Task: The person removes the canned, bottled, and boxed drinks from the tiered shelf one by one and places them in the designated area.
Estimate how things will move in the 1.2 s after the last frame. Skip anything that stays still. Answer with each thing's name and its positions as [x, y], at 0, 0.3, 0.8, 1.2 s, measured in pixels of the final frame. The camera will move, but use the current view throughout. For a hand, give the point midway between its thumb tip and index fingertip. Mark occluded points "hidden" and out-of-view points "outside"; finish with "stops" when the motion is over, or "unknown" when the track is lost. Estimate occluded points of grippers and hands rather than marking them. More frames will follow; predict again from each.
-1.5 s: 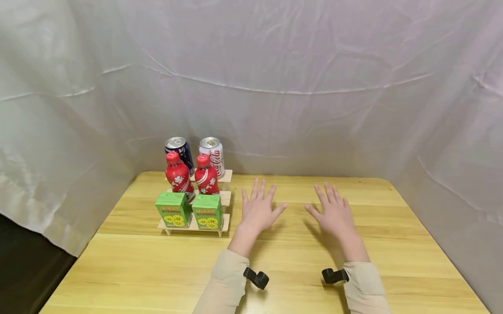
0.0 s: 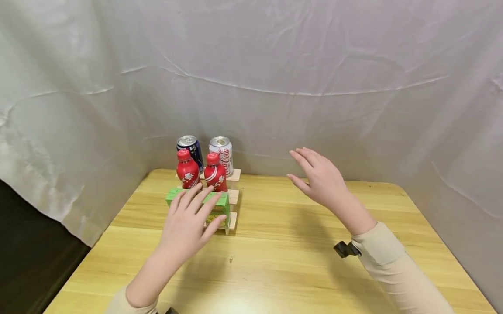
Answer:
left hand: [225, 205] [197, 207] [171, 210] [171, 217]
right hand: [291, 165] [273, 157] [254, 147] [239, 144]

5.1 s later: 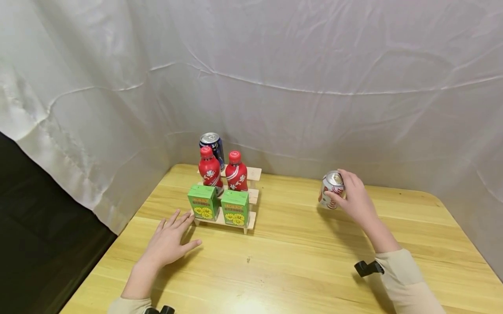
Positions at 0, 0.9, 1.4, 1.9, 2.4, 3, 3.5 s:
silver Coca-Cola can: [332, 190] [364, 201] stops
right hand: [334, 182] [367, 190] [369, 190] [366, 183] [348, 170] [315, 157] [280, 145]

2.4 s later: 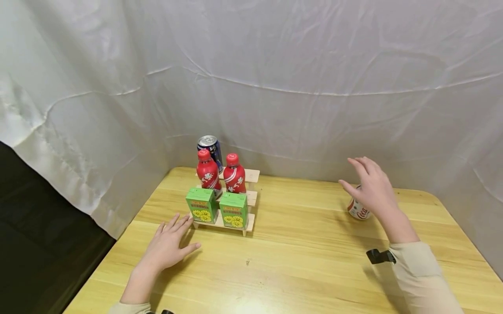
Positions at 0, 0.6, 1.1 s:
right hand: [346, 171] [312, 158] [277, 147]

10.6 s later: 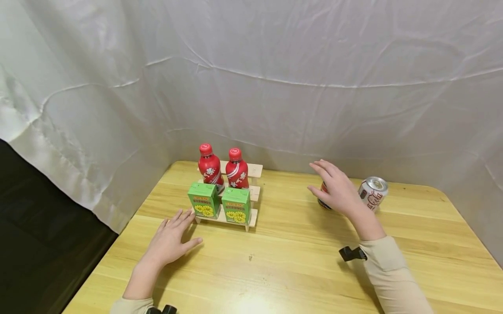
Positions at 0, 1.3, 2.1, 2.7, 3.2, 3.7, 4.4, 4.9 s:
red drink bottle: [237, 171] [237, 171] [237, 171] [237, 170] [242, 170] [253, 170] [276, 177] [298, 184]
right hand: [311, 176] [252, 175] [236, 169] [236, 170] [241, 169] [252, 165] [275, 174] [298, 184]

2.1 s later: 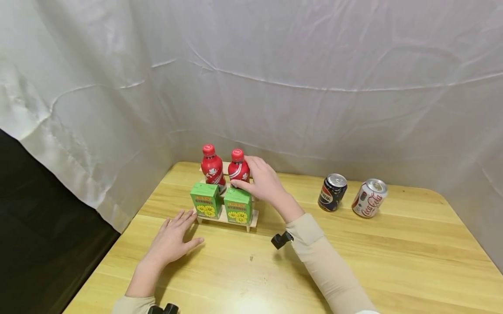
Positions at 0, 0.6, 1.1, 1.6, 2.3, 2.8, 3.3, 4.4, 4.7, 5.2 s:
red drink bottle: [239, 172] [239, 171] [244, 170] [255, 170] [278, 178] [299, 185] [322, 192] [363, 209] [370, 212] [373, 214]
right hand: [238, 170] [238, 171] [243, 169] [254, 166] [277, 175] [299, 185] [322, 192] [364, 207] [372, 210] [372, 211]

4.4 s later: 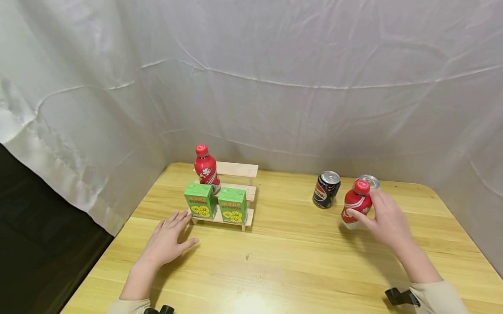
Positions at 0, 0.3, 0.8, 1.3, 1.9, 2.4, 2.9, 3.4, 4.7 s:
red drink bottle: [356, 205] [363, 207] [366, 210] [367, 211] [372, 212] stops
right hand: [357, 203] [364, 205] [365, 206] [367, 208] [372, 210] [375, 210] [385, 202] [383, 198] [302, 201]

